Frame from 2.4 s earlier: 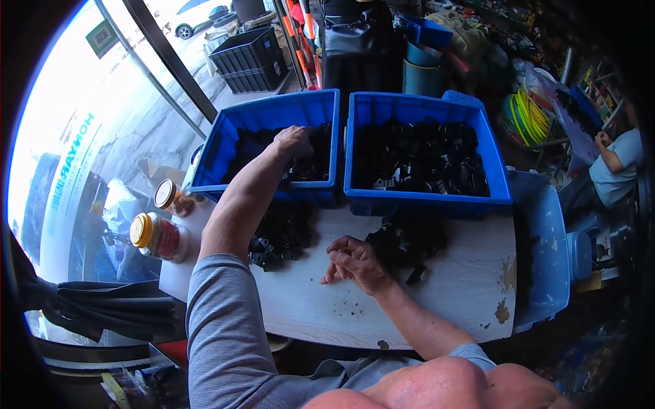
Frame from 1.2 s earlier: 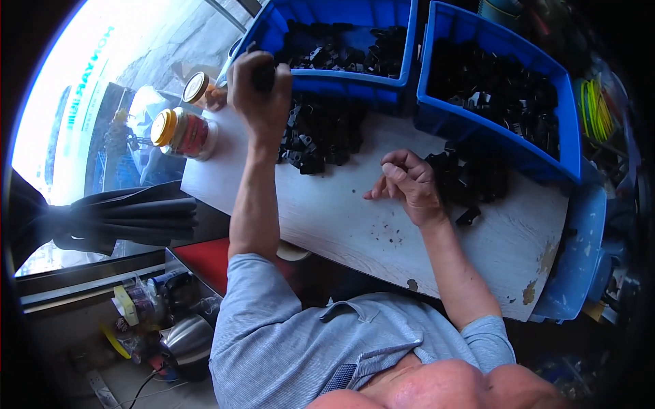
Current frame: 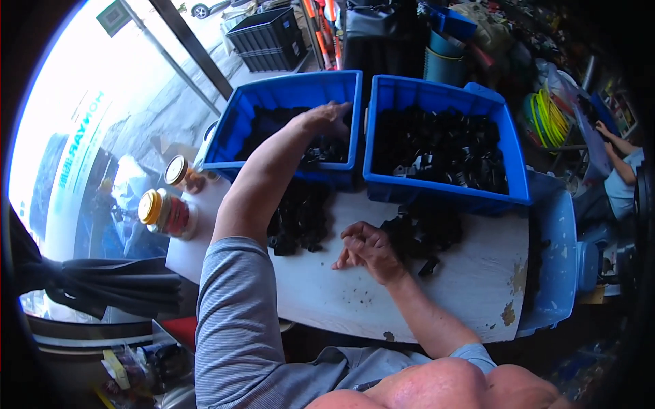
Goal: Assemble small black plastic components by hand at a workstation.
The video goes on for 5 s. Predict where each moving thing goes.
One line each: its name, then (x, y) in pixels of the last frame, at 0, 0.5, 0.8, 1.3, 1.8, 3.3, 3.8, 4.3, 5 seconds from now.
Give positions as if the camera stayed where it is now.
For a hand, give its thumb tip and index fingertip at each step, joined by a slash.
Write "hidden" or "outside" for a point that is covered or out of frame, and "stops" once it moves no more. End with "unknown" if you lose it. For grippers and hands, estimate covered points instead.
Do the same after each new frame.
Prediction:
handful of black plastic parts: hidden hidden hidden hidden hidden (337, 142) (312, 124) (262, 189) hidden
left hand: (352, 137)/(351, 104) (356, 147)/(352, 111) (355, 143)/(348, 117) (351, 148)/(347, 123) (354, 153)/(352, 119) (342, 151)/(350, 143) (328, 125)/(331, 113) (273, 176)/(266, 166) (271, 128)/(249, 111)

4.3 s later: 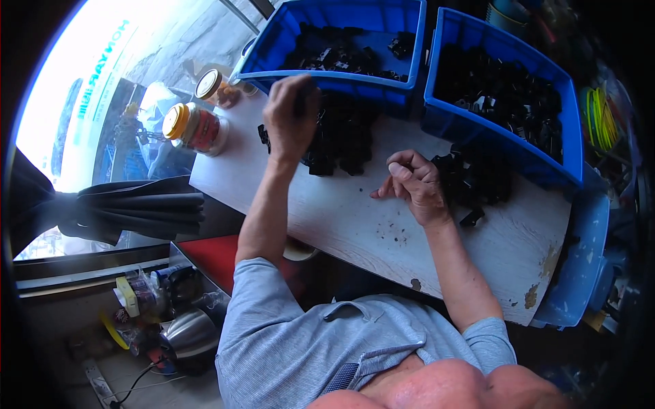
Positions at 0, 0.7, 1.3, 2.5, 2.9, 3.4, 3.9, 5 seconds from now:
handful of black plastic parts: hidden hidden hidden (364, 53) (337, 37) (277, 76) (311, 111) hidden
left hand: (316, 89)/(309, 77) (317, 43)/(292, 25) (362, 79)/(352, 51) (372, 69)/(371, 55) (354, 34)/(350, 25) (306, 72)/(280, 56) (331, 109)/(309, 88) (391, 78)/(405, 62)

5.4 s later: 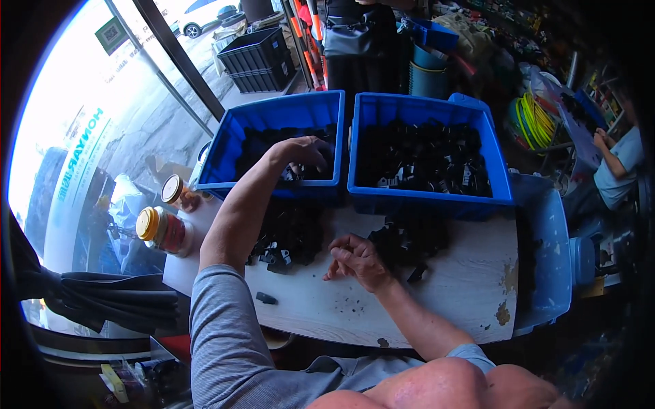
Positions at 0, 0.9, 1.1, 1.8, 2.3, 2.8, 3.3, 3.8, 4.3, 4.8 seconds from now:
handful of black plastic parts: hidden hidden (314, 165) (237, 151) (252, 219) hidden hidden hidden hidden hidden
left hand: (327, 172)/(331, 155) (323, 173)/(335, 160) (325, 169)/(335, 157) (253, 153)/(245, 141) (259, 214)/(248, 200) (258, 140)/(242, 122) (274, 144)/(252, 130) (293, 137)/(283, 124) (319, 159)/(307, 136) (331, 179)/(334, 155)

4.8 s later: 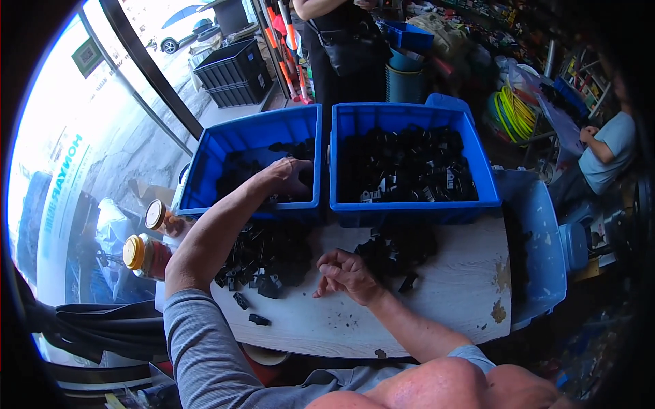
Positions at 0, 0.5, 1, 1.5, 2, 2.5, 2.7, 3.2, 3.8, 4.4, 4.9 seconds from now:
handful of black plastic parts: hidden hidden hidden hidden hidden (294, 183) (278, 183) (215, 203) (224, 259) hidden hidden
left hand: (311, 195)/(312, 169) (308, 198)/(311, 179) (306, 201)/(309, 184) (307, 200)/(313, 186) (306, 201)/(312, 184) (309, 187)/(312, 179) (296, 178)/(301, 170) (233, 194)/(227, 183) (237, 254)/(224, 244) (278, 279)/(247, 251) (240, 174)/(218, 160)

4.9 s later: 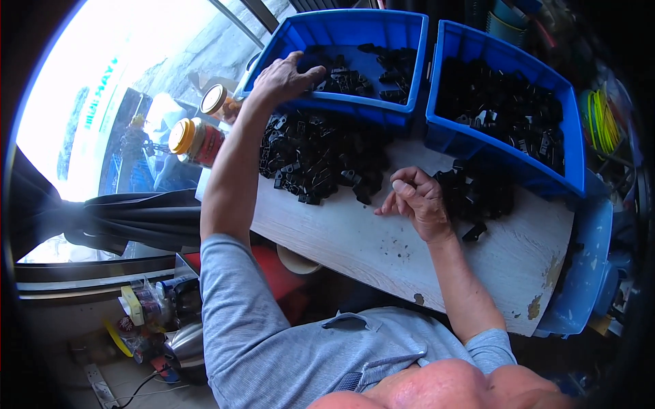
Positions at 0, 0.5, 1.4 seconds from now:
left hand: (324, 63)/(299, 48) (346, 89)/(340, 70) (390, 108)/(391, 90)

